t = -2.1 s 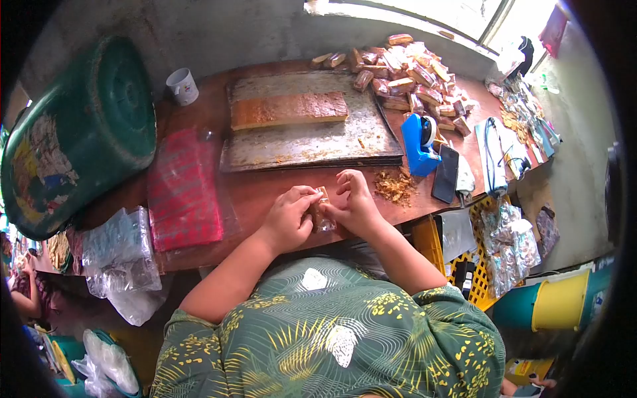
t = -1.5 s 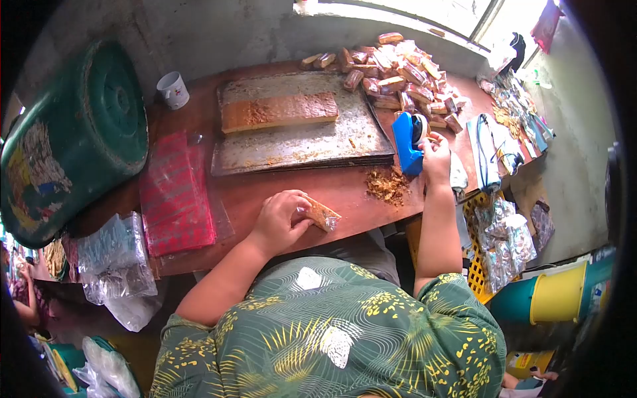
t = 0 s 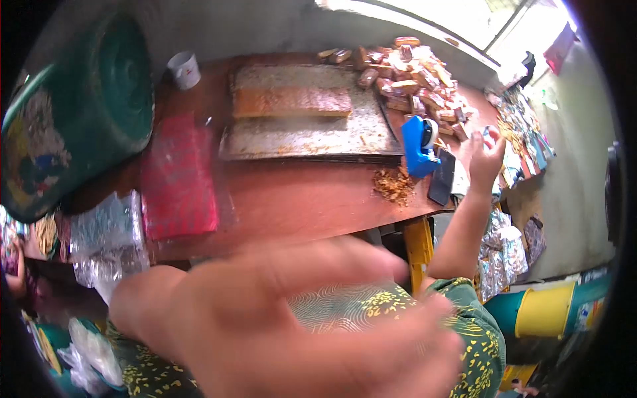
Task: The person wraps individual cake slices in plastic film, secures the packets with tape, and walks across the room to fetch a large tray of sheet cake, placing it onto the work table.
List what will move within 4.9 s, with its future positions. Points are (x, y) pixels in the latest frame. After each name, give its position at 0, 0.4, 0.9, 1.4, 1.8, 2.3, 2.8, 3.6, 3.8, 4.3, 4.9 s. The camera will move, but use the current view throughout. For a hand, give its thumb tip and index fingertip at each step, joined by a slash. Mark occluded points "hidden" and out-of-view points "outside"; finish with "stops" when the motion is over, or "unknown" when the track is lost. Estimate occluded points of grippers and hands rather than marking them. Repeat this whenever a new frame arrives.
cake slice: (343, 101) (343, 101) (343, 101) (343, 101) (343, 101) (343, 101) (344, 103) (355, 94) (346, 137) (340, 160) (340, 163)
left hand: (367, 348)/(406, 351) outside/(382, 396) outside (206, 219)/(215, 201) (233, 140)/(220, 124) (235, 152)/(224, 134) (233, 153)/(230, 141) (233, 152)/(231, 141) (233, 152)/(231, 141) (175, 178)/(168, 175) (180, 179)/(171, 186)
right hand: (477, 130)/(488, 131) (438, 173)/(456, 164) (432, 172)/(457, 169) (439, 169)/(464, 164) (344, 188)/(344, 173) (341, 182)/(340, 173) (337, 117)/(340, 89) (356, 106)/(366, 91) (346, 161)/(356, 140) (339, 185)/(349, 160) (341, 186)/(351, 159)

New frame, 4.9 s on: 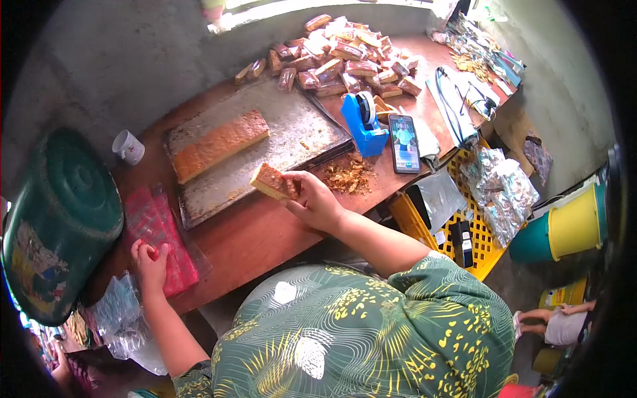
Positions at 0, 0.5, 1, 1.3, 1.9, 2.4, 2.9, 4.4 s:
cake slice: (274, 183) (274, 184) (274, 183) (275, 184) (274, 186) (273, 188) (275, 163) (275, 163)
right hand: (287, 203)/(285, 174) (286, 205)/(284, 176) (286, 205)/(285, 178) (288, 205)/(285, 176) (290, 209)/(287, 179) (291, 208)/(288, 179) (309, 171)/(310, 145) (410, 141)/(406, 127)

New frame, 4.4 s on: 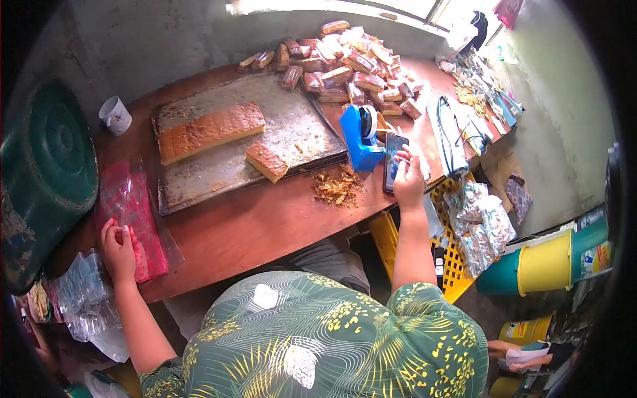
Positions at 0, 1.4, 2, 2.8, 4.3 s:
left hand: (123, 227)/(121, 233) (123, 227)/(121, 233) (123, 227)/(120, 232) outside outside
right hand: (404, 163)/(403, 148) (411, 167)/(411, 153) (411, 167)/(411, 153) (430, 153)/(434, 146) (423, 156)/(425, 146)

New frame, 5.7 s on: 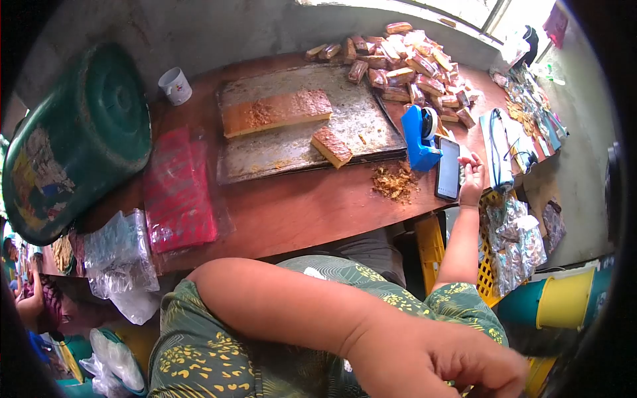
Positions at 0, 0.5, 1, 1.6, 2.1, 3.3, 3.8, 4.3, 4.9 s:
left hand: outside (255, 198)/(257, 185) (173, 201)/(164, 201) (173, 200)/(164, 203) unknown

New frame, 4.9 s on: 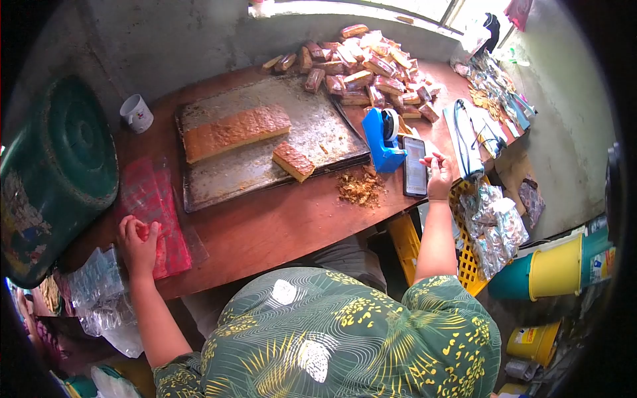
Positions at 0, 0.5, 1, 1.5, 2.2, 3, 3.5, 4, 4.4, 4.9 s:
cake slice: (293, 161) (293, 161) (293, 161) (293, 161) (293, 161) (299, 158) (331, 165) (285, 197) (254, 215) (246, 230)
clear plastic film sheet: (159, 215) (159, 215) (159, 215) (159, 215) (159, 215) (164, 215) (209, 200) (245, 228) (237, 238) (242, 227)
left hand: (153, 225)/(140, 227) (153, 225)/(141, 227) (153, 225)/(140, 227) (153, 225)/(141, 227) (152, 225)/(140, 228) (150, 217)/(147, 224) (235, 207)/(229, 198) (251, 255)/(231, 227) (236, 252)/(207, 223) (241, 259)/(219, 224)
right hand: (436, 157)/(433, 152) (433, 158)/(430, 154) (431, 160)/(429, 155) (431, 159)/(429, 155) (419, 191)/(435, 174) (301, 171)/(309, 145) (338, 177)/(346, 160) (302, 207)/(304, 181) (273, 223)/(269, 197) (266, 230)/(253, 208)

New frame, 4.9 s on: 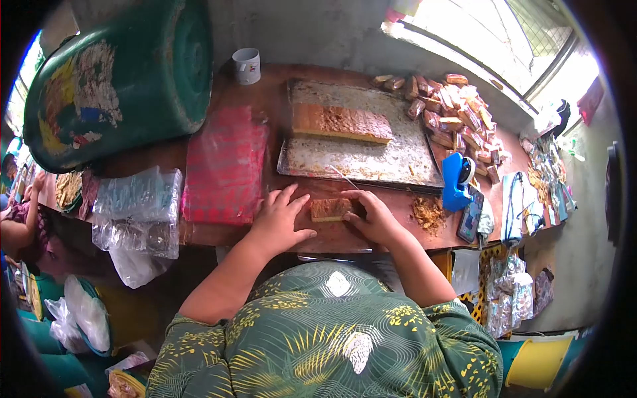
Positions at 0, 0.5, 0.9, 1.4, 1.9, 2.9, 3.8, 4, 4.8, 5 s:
cake slice: (331, 210) (336, 212) (336, 212) (337, 211) (334, 212) (326, 217) (328, 223) (327, 222) (340, 213) (364, 201)
clear plastic film sheet: (326, 207) (331, 206) (338, 211) (336, 209) (334, 209) (326, 216) (328, 222) (327, 223) (339, 213) (362, 201)
left hand: (312, 235)/(305, 195) (318, 183)/(306, 156) (346, 201)/(344, 188) (341, 210)/(348, 181) (307, 207)/(313, 210) (298, 216)/(294, 213) (296, 223)/(291, 219) (299, 218)/(296, 213) (325, 217)/(320, 197) (347, 207)/(350, 190)
right hand: (347, 218)/(344, 194) (368, 254)/(362, 231) (355, 227)/(355, 218) (347, 216)/(346, 207) (359, 209)/(356, 212) (359, 217)/(358, 209) (358, 224)/(363, 216) (356, 223)/(359, 215) (348, 249)/(355, 219) (371, 228)/(386, 198)

